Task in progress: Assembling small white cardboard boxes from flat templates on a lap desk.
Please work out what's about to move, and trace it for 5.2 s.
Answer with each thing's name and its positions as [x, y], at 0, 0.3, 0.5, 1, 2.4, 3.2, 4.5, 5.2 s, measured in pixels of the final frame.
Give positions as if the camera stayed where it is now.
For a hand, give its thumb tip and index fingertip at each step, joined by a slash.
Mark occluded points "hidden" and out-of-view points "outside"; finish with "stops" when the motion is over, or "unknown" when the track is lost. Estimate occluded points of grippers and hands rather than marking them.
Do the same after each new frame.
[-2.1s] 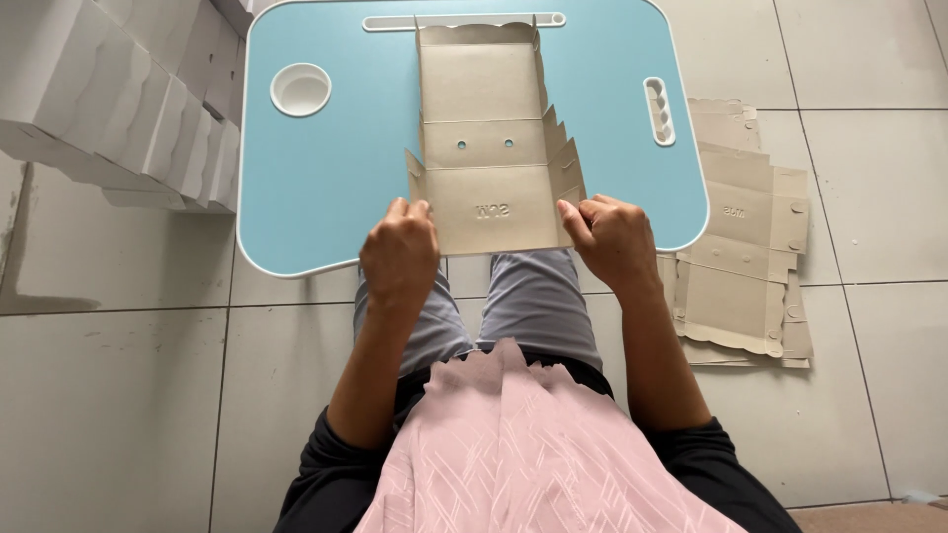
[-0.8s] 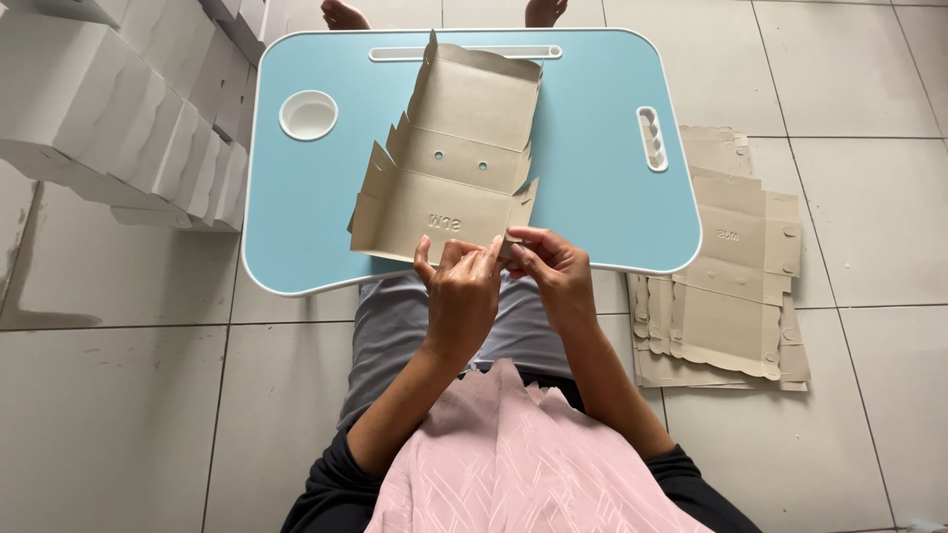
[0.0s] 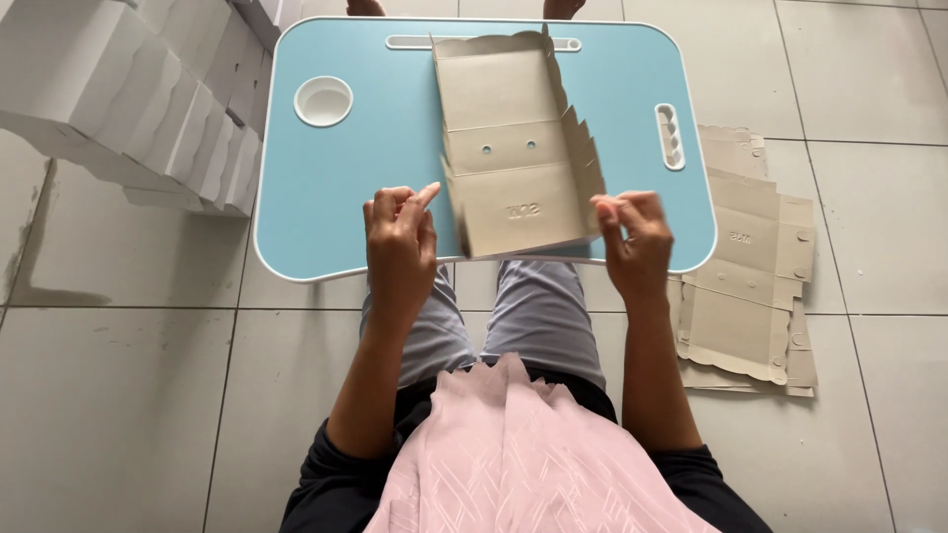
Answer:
left hand: [420, 216]/[434, 188] [473, 225]/[465, 195] [470, 233]/[466, 204] [505, 237]/[495, 206] [483, 227]/[466, 198] [563, 111]/[571, 112] [550, 163]/[562, 155] [498, 163]/[515, 154]
right hand: [602, 206]/[596, 200] [496, 259]/[506, 231] [495, 251]/[496, 231] [528, 250]/[527, 230] [480, 268]/[475, 246] [597, 166]/[597, 186] [577, 149]/[570, 168] [594, 199]/[596, 195]

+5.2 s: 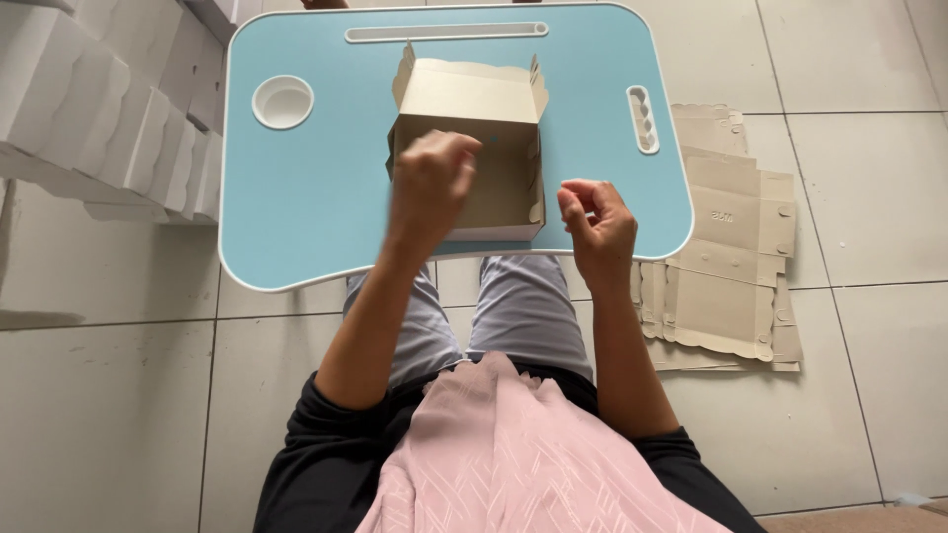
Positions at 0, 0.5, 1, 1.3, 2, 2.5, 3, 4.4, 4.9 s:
white cardboard box with brown interior: [471, 148] [468, 150] [472, 159] [475, 164] [479, 169] [488, 169] stops
left hand: [463, 159]/[480, 148] [398, 144]/[381, 144] [393, 202]/[403, 171] [409, 220]/[416, 189] [412, 195]/[407, 181] [432, 194]/[420, 191] [431, 198]/[420, 194] [418, 191]/[409, 187] [426, 188]/[418, 184]
right hand: [563, 192]/[566, 187] [473, 172]/[456, 158] [418, 122]/[406, 139] [439, 112]/[426, 134] [435, 173]/[434, 179] [447, 192]/[438, 189] [450, 193]/[439, 188] [448, 197]/[436, 194] [439, 188]/[441, 186]

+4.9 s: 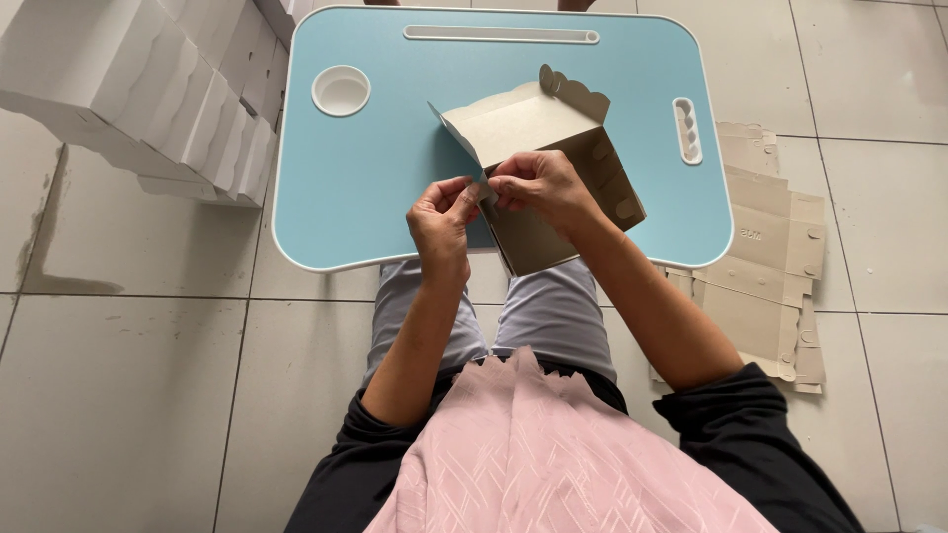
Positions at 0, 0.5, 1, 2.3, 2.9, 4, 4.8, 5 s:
white cardboard box with brown interior: [541, 166] [541, 169] [537, 169] [542, 167] [545, 170] [572, 175] stops
left hand: [478, 182]/[469, 178] [482, 182]/[475, 176] [479, 198]/[464, 184] [475, 201]/[465, 174] [477, 207]/[479, 190] [515, 216]/[507, 206] [512, 211]/[498, 201] [511, 208]/[498, 202]
right hand: [490, 183]/[491, 181] [493, 186]/[491, 188] [489, 199]/[483, 196] [491, 192]/[489, 195] [492, 202]/[489, 188] [536, 208]/[530, 203] [524, 225]/[520, 211] [526, 226]/[518, 207]

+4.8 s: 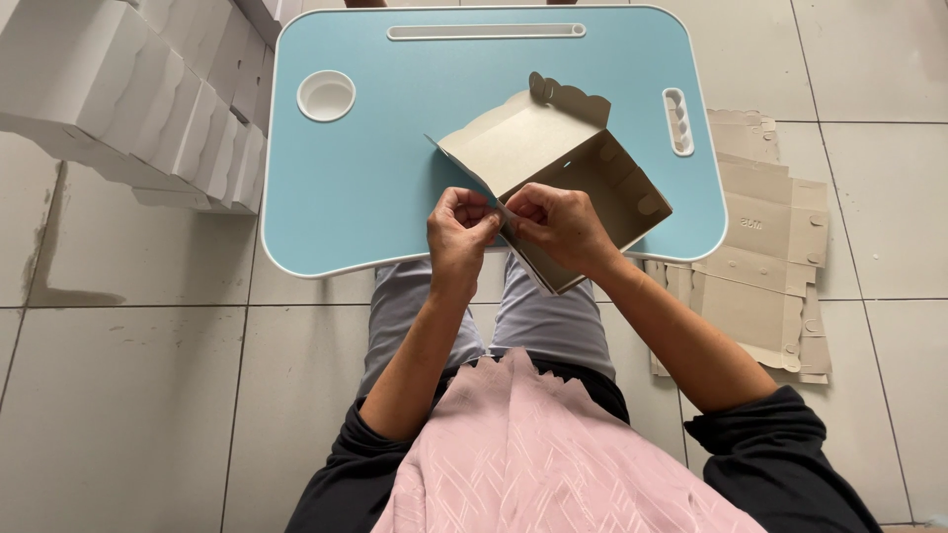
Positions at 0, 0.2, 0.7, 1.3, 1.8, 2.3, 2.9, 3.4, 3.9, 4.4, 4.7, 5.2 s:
white cardboard box with brown interior: [554, 178] [556, 178] [555, 177] [555, 178] [555, 175] [549, 170] [542, 170] [525, 192] [529, 192] [537, 162] [537, 148] [539, 143]
left hand: [500, 213]/[485, 203] [499, 210]/[485, 204] [488, 201]/[466, 190] [493, 200]/[468, 187] [497, 199]/[487, 207] [501, 204]/[492, 205] [482, 211]/[481, 211] [446, 193]/[452, 162] [418, 133]/[419, 136] [481, 121]/[473, 120] [469, 110]/[461, 115] [636, 160]/[623, 123]
right hand: [512, 227]/[507, 213] [513, 228]/[505, 210] [514, 203]/[508, 201] [508, 204]/[504, 204] [499, 210]/[496, 212] [494, 208]/[491, 204] [480, 213]/[484, 221] [563, 147]/[553, 143] [619, 126]/[606, 127] [586, 118]/[605, 96] [614, 95]/[635, 67] [594, 128]/[623, 90]

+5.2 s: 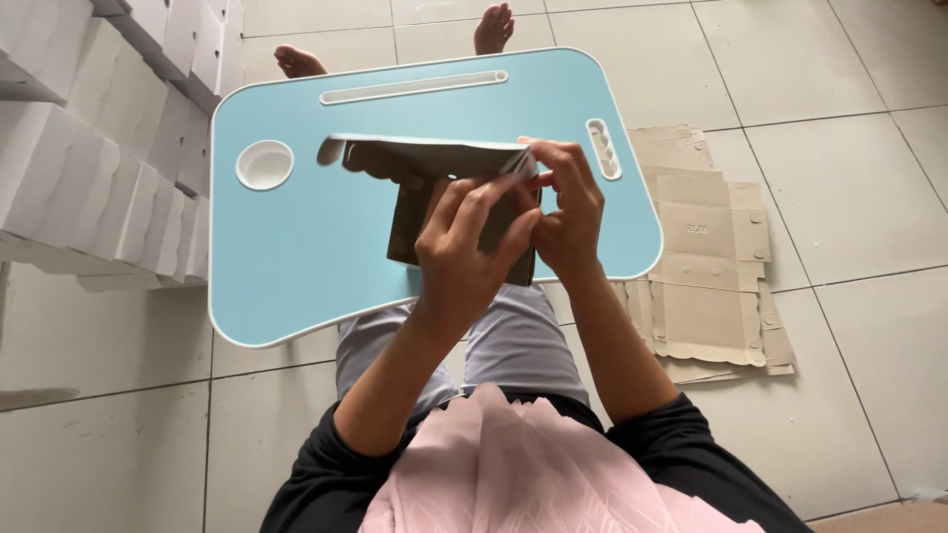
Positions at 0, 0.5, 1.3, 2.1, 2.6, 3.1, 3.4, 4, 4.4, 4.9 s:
white cardboard box with brown interior: [447, 200] [457, 199] [440, 181] [428, 196] [413, 197] [399, 205] [395, 204] [406, 230] [447, 225] [448, 237]
left hand: [535, 207]/[514, 177] [476, 155]/[461, 142] [488, 144]/[491, 147] [488, 169]/[485, 172] [496, 182]/[498, 174] [495, 222]/[487, 156] [475, 239]/[484, 198] [356, 217]/[333, 202] [407, 264]/[399, 227] [400, 269]/[395, 268]
right hand: [504, 176]/[522, 141] [512, 172]/[511, 142] [511, 135]/[518, 137] [501, 164]/[501, 161] [498, 185]/[497, 165] [491, 154]/[485, 150] [489, 166]/[481, 158] [443, 230]/[438, 222] [428, 262]/[439, 259] [424, 254]/[432, 250]

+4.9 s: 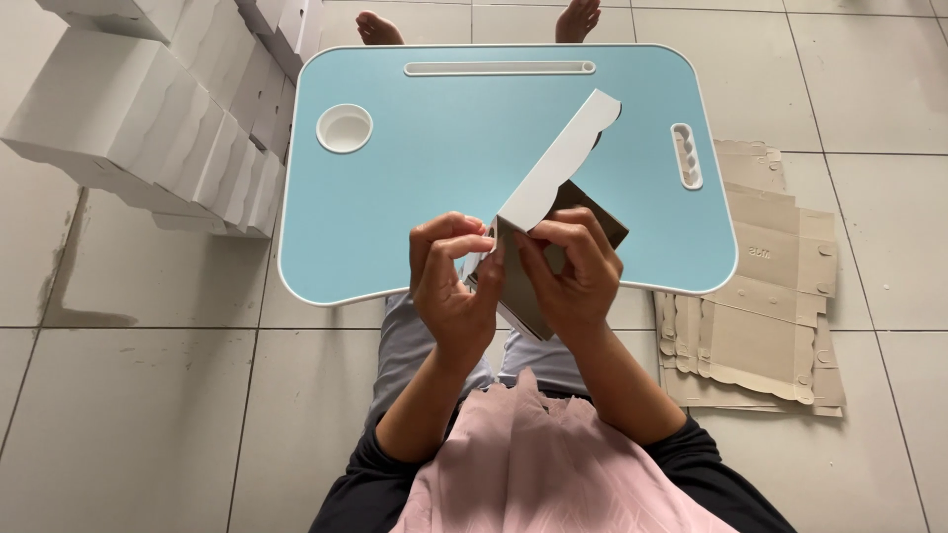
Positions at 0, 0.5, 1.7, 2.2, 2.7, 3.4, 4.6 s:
white cardboard box with brown interior: [551, 219] [557, 211] [557, 199] [545, 196] [525, 177] [524, 211] [494, 210]
left hand: [498, 245]/[492, 244] [508, 242]/[503, 235] [519, 245]/[467, 164] [463, 170]/[444, 123] [444, 161]/[443, 153] [448, 198]/[459, 172] [453, 253]/[438, 214]
right hand: [518, 234]/[530, 231] [530, 241]/[526, 239] [497, 218]/[494, 213] [624, 197]/[618, 189] [584, 154]/[581, 159] [592, 175]/[576, 164] [569, 232]/[586, 209]

